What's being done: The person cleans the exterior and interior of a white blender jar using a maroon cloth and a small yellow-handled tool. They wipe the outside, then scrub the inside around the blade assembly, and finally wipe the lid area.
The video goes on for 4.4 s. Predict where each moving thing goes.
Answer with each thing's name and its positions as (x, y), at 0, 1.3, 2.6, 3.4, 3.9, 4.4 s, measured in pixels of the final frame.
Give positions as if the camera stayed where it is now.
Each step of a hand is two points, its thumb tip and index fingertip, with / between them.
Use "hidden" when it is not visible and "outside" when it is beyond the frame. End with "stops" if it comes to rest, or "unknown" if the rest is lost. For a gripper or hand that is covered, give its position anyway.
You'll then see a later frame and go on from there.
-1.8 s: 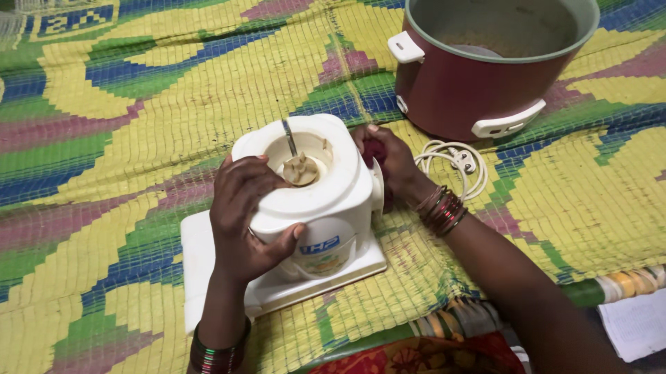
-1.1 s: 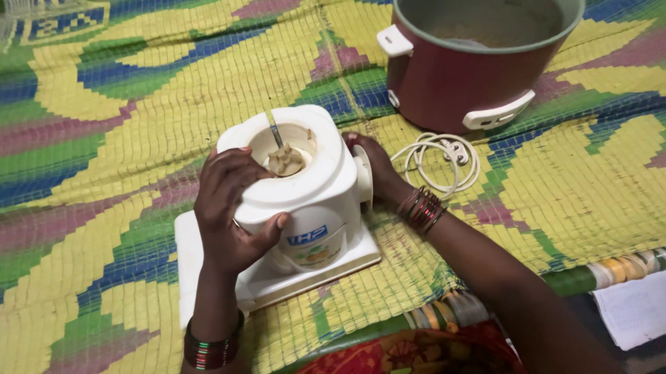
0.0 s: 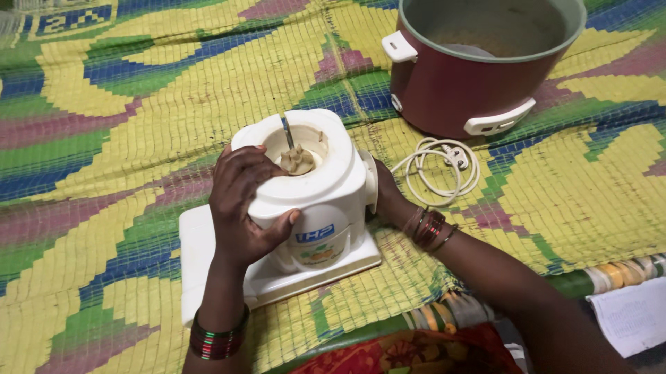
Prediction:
white blender base unit: (302, 212) (297, 215) (294, 227) (310, 224) (313, 222) (297, 174)
maroon cloth: hidden (341, 125) (257, 153) (360, 140) (360, 140) (349, 95)
left hand: (301, 207)/(279, 173) (299, 205)/(277, 173) (205, 187)/(219, 152) (264, 177)/(248, 144) (255, 179)/(270, 152) (253, 155)/(250, 109)
right hand: (363, 155)/(346, 156) (358, 127)/(347, 114) (266, 152)/(252, 142) (382, 143)/(364, 126) (379, 150)/(361, 123) (375, 101)/(354, 63)

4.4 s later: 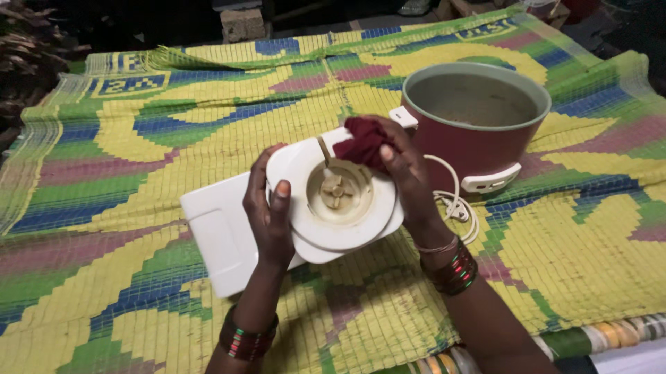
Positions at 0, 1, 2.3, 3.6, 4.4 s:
white blender base unit: (315, 204) (320, 218) (316, 217) stops
maroon cloth: (362, 143) (386, 156) (372, 186) (340, 191) (343, 186)
left hand: (285, 183)/(280, 149) (304, 203)/(296, 169) (299, 204)/(294, 170) (302, 207)/(296, 173) (303, 211)/(295, 175)
right hand: (382, 149)/(366, 121) (393, 164)/(396, 144) (390, 187)/(383, 185) (354, 209)/(340, 196) (355, 205)/(343, 188)

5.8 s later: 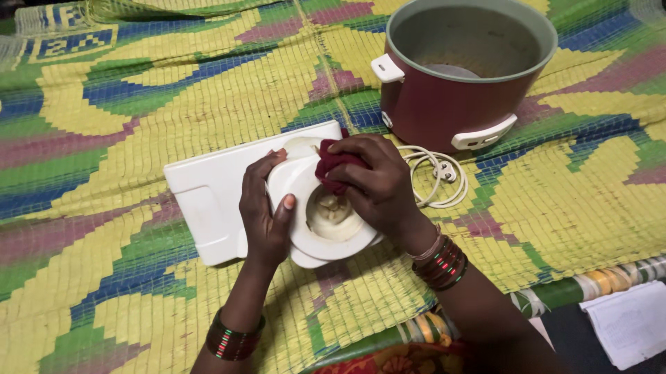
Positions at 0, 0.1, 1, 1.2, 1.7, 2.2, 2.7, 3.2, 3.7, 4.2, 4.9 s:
maroon cloth: (335, 166) (333, 168) (345, 171) (351, 160) (336, 177) (341, 171) (341, 157) (339, 164) (342, 187) (341, 172) (338, 175)
left hand: (295, 194)/(280, 159) (300, 199)/(283, 162) (307, 209)/(290, 174) (308, 213)/(295, 180) (307, 214)/(298, 193) (297, 211)/(293, 191) (294, 208)/(290, 190) (293, 207)/(291, 189) (291, 207)/(286, 189) stops
right hand: (343, 184)/(334, 173) (349, 179)/(336, 166) (365, 173)/(348, 167) (370, 161)/(349, 157) (342, 178)/(334, 179) (361, 152)/(333, 173) (363, 146)/(331, 155) (375, 156)/(330, 159) (391, 179)/(335, 183) (380, 163)/(334, 171) (375, 177)/(329, 174)

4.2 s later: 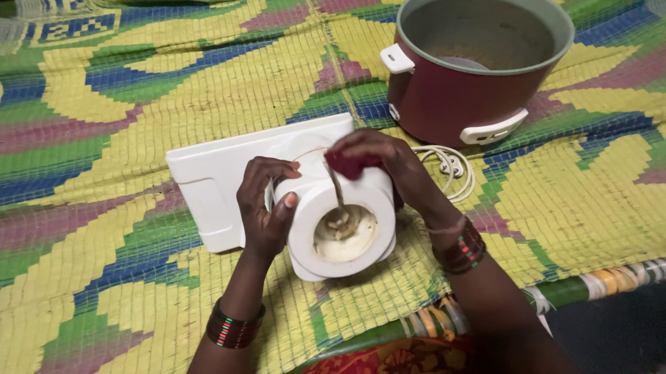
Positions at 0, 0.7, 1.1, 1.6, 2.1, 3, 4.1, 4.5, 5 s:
maroon cloth: (350, 162) (346, 165) (343, 160) (345, 167) (350, 178) (350, 178) (343, 152) (342, 158) (333, 187)
right hand: (390, 153)/(342, 162) (385, 168)/(337, 164) (376, 162)/(336, 158) (374, 164)/(338, 164) (387, 171)/(341, 174) (396, 168)/(339, 172) (379, 142)/(331, 148) (379, 159)/(329, 160) (361, 205)/(328, 178)

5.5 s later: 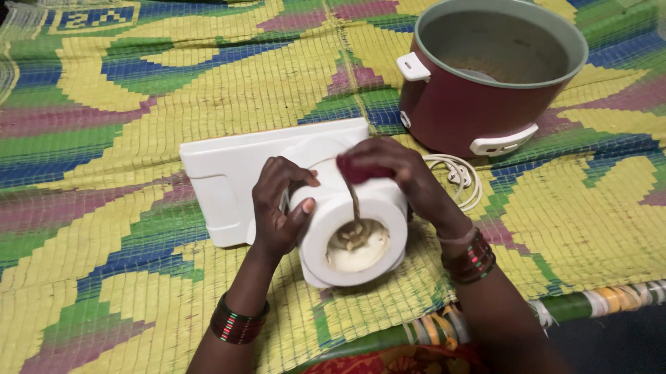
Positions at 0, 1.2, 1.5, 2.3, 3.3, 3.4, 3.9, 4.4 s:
maroon cloth: (361, 169) (358, 181) (362, 205) (359, 167) (359, 174) (363, 195) (359, 192) (362, 209)
left hand: (316, 199)/(313, 184) (307, 191)/(313, 190) (306, 189)/(312, 189) (305, 184)/(312, 185) stops
right hand: (408, 174)/(352, 173) (386, 172)/(349, 180) (398, 197)/(348, 195) (388, 161)/(344, 163) (390, 170)/(346, 175) (397, 194)/(348, 192) (391, 191)/(347, 185) (399, 205)/(350, 202)

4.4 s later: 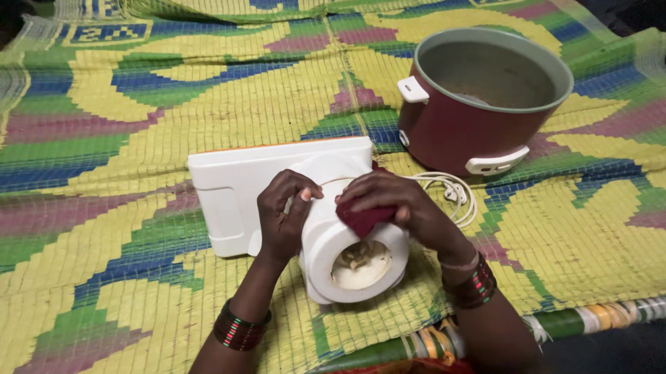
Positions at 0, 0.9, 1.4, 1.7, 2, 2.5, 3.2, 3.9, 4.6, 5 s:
maroon cloth: (364, 216) (366, 198) (372, 212) (370, 210) (365, 188) (357, 164) (353, 179) (347, 185) (337, 159) (332, 148)
left hand: (310, 190)/(315, 196) (314, 192)/(318, 197) (314, 191)/(319, 197) (312, 191)/(317, 196) (305, 183)/(312, 191) (366, 249)/(356, 210) (358, 231)/(336, 204) (359, 226)/(330, 178) (357, 220)/(323, 177) (354, 212)/(326, 187)
right hand: (400, 213)/(353, 210) (402, 205)/(351, 196) (412, 201)/(357, 211) (405, 212)/(353, 206) (368, 219)/(349, 182) (364, 172)/(352, 160) (383, 165)/(338, 168) (376, 178)/(330, 177) (310, 157)/(295, 153) (343, 138)/(326, 132)

